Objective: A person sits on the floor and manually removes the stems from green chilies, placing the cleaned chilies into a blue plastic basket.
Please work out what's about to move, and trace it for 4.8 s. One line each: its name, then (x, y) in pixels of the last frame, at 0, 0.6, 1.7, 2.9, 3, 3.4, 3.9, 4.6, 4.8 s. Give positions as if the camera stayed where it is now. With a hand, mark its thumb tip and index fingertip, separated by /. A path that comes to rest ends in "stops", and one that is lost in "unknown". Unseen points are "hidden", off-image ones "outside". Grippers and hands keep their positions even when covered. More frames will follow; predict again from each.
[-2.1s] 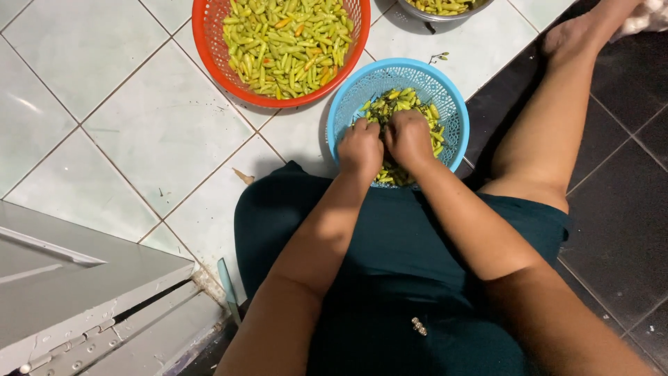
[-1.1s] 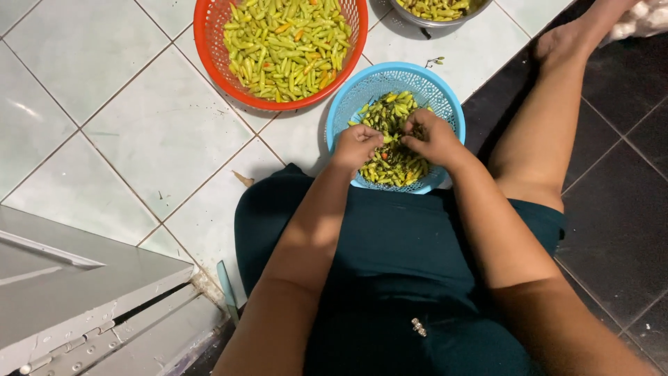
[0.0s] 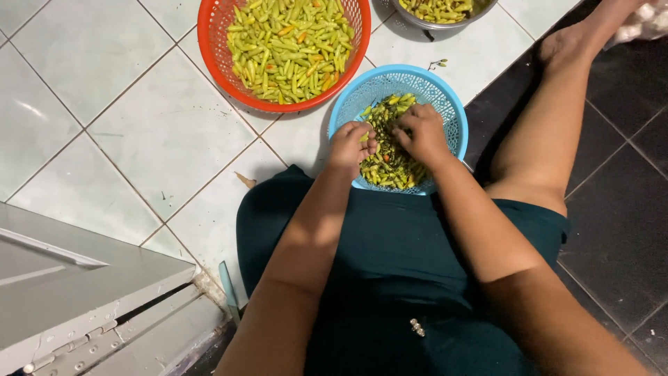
left hand: (367, 126)/(369, 128) (388, 136)/(383, 133) (368, 120)/(371, 111) (384, 128)/(387, 138) (382, 127)/(386, 137) (380, 128)/(385, 137) (365, 117)/(376, 127) (382, 133)/(379, 137) (384, 136)/(380, 137)
right hand: (398, 131)/(400, 127) (397, 125)/(401, 130) (383, 148)/(384, 139) (392, 125)/(397, 123) (390, 124)/(396, 123) (391, 129)/(394, 130) (396, 129)/(401, 127) (399, 153)/(402, 144) (401, 151)/(401, 137)

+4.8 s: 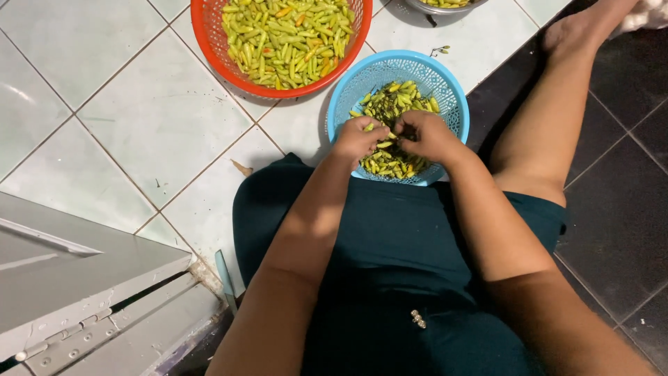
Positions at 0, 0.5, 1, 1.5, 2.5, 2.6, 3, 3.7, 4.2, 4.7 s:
left hand: (385, 129)/(381, 130) (382, 122)/(380, 128) (356, 113)/(358, 118) (382, 121)/(380, 125) (359, 113)/(366, 108) (364, 115)/(368, 115) (377, 124)/(375, 131) (286, 58)/(277, 49) (382, 139)/(378, 133) (379, 134)/(376, 130)
right hand: (402, 144)/(402, 130) (398, 124)/(402, 127) (389, 144)/(395, 125) (394, 128)/(397, 122) (387, 148)/(391, 143) (389, 143)/(396, 141) (391, 125)/(399, 129) (371, 162)/(376, 154) (394, 129)/(395, 126) (392, 129)/(398, 134)

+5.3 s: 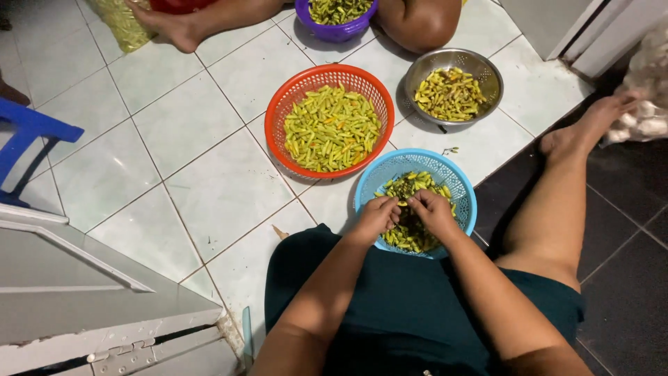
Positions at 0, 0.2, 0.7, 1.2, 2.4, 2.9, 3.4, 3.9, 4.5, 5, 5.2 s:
handful of green chilies: hidden hidden hidden hidden hidden hidden (418, 204) (406, 218) (404, 215) (386, 212) (388, 215)
left hand: (394, 198)/(399, 212) (396, 200)/(399, 213) (395, 204)/(399, 212) (400, 206)/(404, 214) (361, 201)/(348, 207) (370, 206)/(353, 200) (395, 212)/(390, 201) (401, 218)/(403, 216) (399, 215)/(401, 214) (382, 209)/(388, 203) (390, 216)/(394, 210)
right hand: (409, 201)/(415, 209) (406, 198)/(412, 205) (411, 196)/(409, 194) (449, 147)/(444, 145) (470, 196)/(472, 186) (428, 208)/(426, 197) (426, 211)/(426, 206) (415, 220)/(414, 214) (412, 211)/(417, 216) (438, 227)/(437, 220) (430, 239)/(424, 222)

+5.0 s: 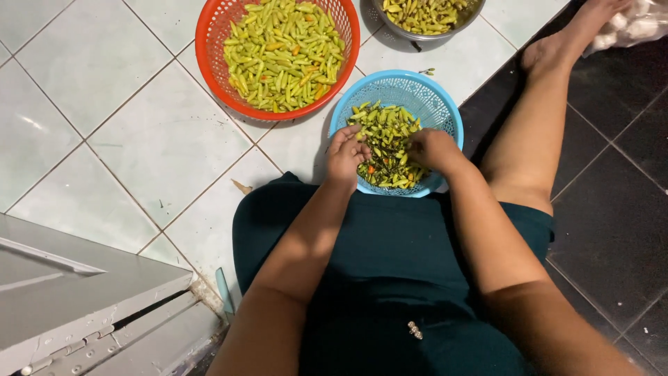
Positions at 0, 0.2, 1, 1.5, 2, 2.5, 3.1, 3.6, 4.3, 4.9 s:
handful of green chilies: (358, 141) (361, 144) (371, 158) (368, 155) (347, 131) (355, 139) (356, 155) (335, 133) (356, 147) (352, 152)
left hand: (354, 138)/(360, 130) (363, 145)/(367, 138) (384, 158)/(382, 157) (376, 152)/(374, 157) (342, 127)/(350, 130) (370, 138)/(370, 137) (372, 153)/(365, 152) (344, 132)/(342, 133) (368, 142)/(365, 145) (357, 142)/(355, 141)
right hand: (415, 153)/(414, 145) (406, 166)/(400, 149) (394, 151)/(394, 152) (385, 142)/(392, 150) (370, 132)/(368, 125) (383, 135)/(387, 131) (388, 131)/(395, 128) (375, 132)/(376, 126) (381, 150)/(387, 152) (385, 144)/(386, 139)

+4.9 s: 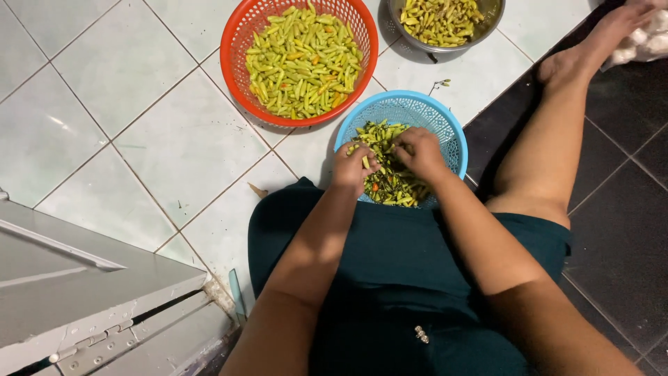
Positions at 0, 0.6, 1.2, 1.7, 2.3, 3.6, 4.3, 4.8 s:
left hand: (367, 148)/(365, 147) (385, 159)/(379, 155) (379, 159)/(374, 160) (371, 151)/(370, 146) (376, 147)/(370, 149) (350, 137)/(349, 137) (377, 142)/(371, 149) (357, 132)/(352, 137)
right hand: (395, 150)/(397, 146) (391, 155)/(391, 149) (414, 138)/(416, 135) (383, 157)/(387, 148) (387, 153)/(388, 152) (379, 162)/(383, 152) (388, 150)/(390, 148) (402, 143)/(404, 145)

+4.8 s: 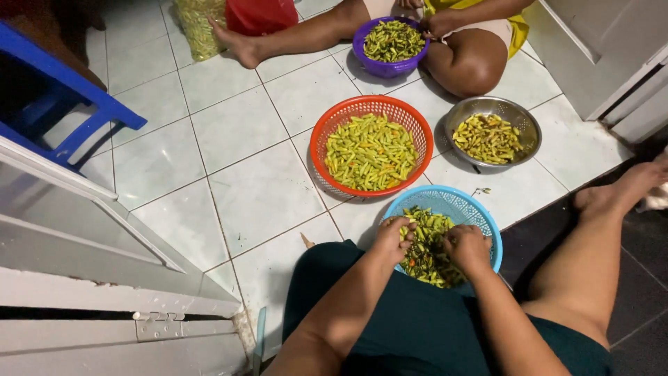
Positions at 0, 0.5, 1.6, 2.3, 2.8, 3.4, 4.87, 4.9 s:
handful of green chilies: (404, 233) (398, 235) (401, 239) (402, 236) (405, 245) (411, 252) (403, 246) (403, 247)
left hand: (409, 219)/(404, 222) (405, 221)/(403, 220) (411, 234)/(408, 231) (410, 229)/(406, 230) (408, 234)/(409, 231) (421, 242)/(420, 241) (402, 234)/(405, 232) (402, 233)/(405, 232)
right hand: (446, 238)/(448, 240) outside outside unknown

